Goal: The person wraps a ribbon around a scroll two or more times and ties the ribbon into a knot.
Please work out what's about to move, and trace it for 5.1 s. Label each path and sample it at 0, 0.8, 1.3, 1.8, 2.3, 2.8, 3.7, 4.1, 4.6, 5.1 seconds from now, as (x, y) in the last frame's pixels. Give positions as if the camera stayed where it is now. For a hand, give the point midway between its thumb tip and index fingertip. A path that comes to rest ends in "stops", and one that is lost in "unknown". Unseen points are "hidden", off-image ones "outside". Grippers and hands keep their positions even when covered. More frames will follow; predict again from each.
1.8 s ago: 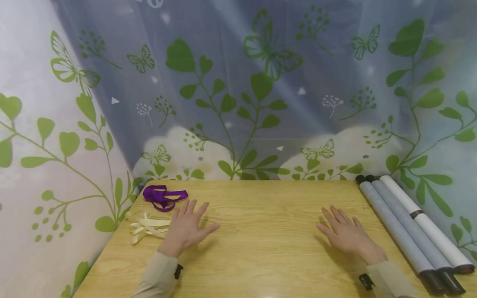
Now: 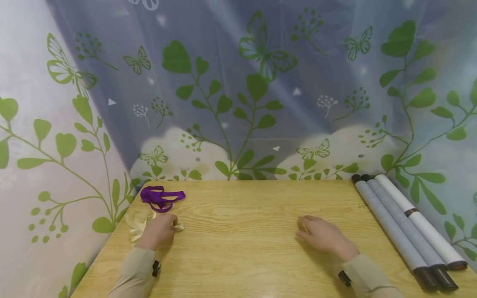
cream satin ribbon: (145, 225) (202, 221) (212, 213) (211, 219) (215, 221) (227, 218) (243, 215) (255, 207) (245, 213) (248, 214)
left hand: (181, 224) (219, 201) (207, 183) (206, 201) (213, 202) (214, 208) (220, 222) (210, 215) (190, 201) (223, 215)
right hand: (294, 222) (280, 227) (253, 235) (224, 242) (218, 241) (271, 225) (270, 221) (298, 213) (323, 202) (281, 210)

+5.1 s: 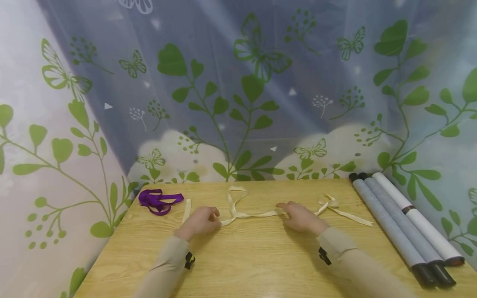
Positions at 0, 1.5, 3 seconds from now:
cream satin ribbon: (246, 214) (259, 219) (260, 221)
left hand: (221, 216) (219, 218) (196, 221)
right hand: (279, 210) (297, 213) (319, 216)

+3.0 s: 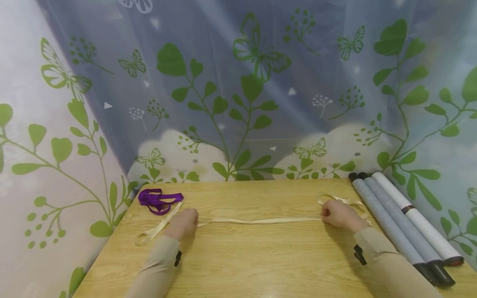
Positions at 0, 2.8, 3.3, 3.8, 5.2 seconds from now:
grey-blue double-roll scroll: (395, 224) hidden hidden (392, 223) (333, 216)
left hand: (195, 220) (222, 217) (224, 216) (224, 217) (235, 216)

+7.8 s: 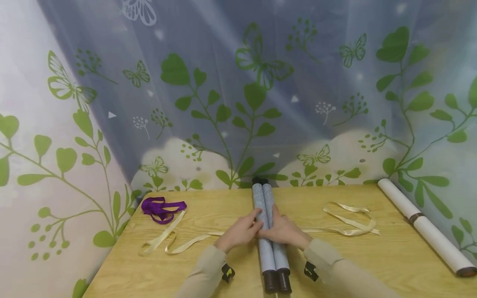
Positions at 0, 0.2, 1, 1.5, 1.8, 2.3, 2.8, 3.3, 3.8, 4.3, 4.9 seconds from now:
cream satin ribbon: (313, 230) (313, 230) (313, 230) (313, 230) (313, 230) (313, 230) (332, 234) (282, 226) (283, 225) (285, 222) (288, 216)
left hand: (262, 211) (261, 212) (261, 215) (260, 216) (257, 216) (245, 229) (251, 224) (250, 225) (248, 219) (242, 223) (244, 207)
right hand: (265, 213) (266, 214) (266, 218) (266, 218) (270, 214) (280, 224) (281, 223) (279, 222) (280, 219) (287, 217) (295, 200)

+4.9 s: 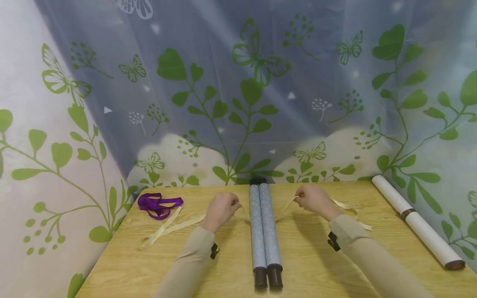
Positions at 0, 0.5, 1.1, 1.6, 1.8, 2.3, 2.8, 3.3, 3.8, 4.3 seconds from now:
cream satin ribbon: (283, 212) (278, 206) (253, 197) (255, 196) (256, 195) (256, 195) (261, 198) stops
left hand: (240, 203) (253, 190) (253, 181) (253, 181) (252, 180) (252, 178) (252, 182) (258, 193) stops
right hand: (291, 196) (275, 181) (257, 185) (253, 185) (255, 183) (257, 181) (261, 179) (257, 181) stops

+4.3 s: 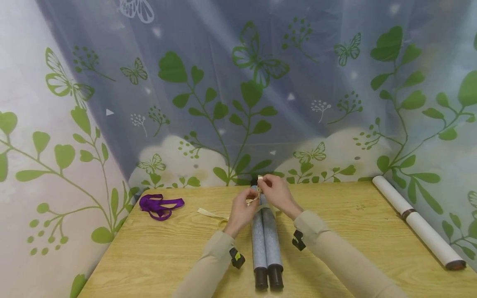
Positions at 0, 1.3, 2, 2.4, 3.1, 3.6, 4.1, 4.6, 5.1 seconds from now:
cream satin ribbon: (262, 201) (261, 198) (264, 197) (263, 200) (264, 206) (261, 213) stops
left hand: (259, 195) (251, 182) (240, 184) (227, 189) (196, 188) (186, 197) (186, 204) (186, 207) (199, 208)
right hand: (258, 182) (263, 177) (285, 163) (305, 158) (334, 157) (342, 168) (344, 183) (342, 189) (322, 188)

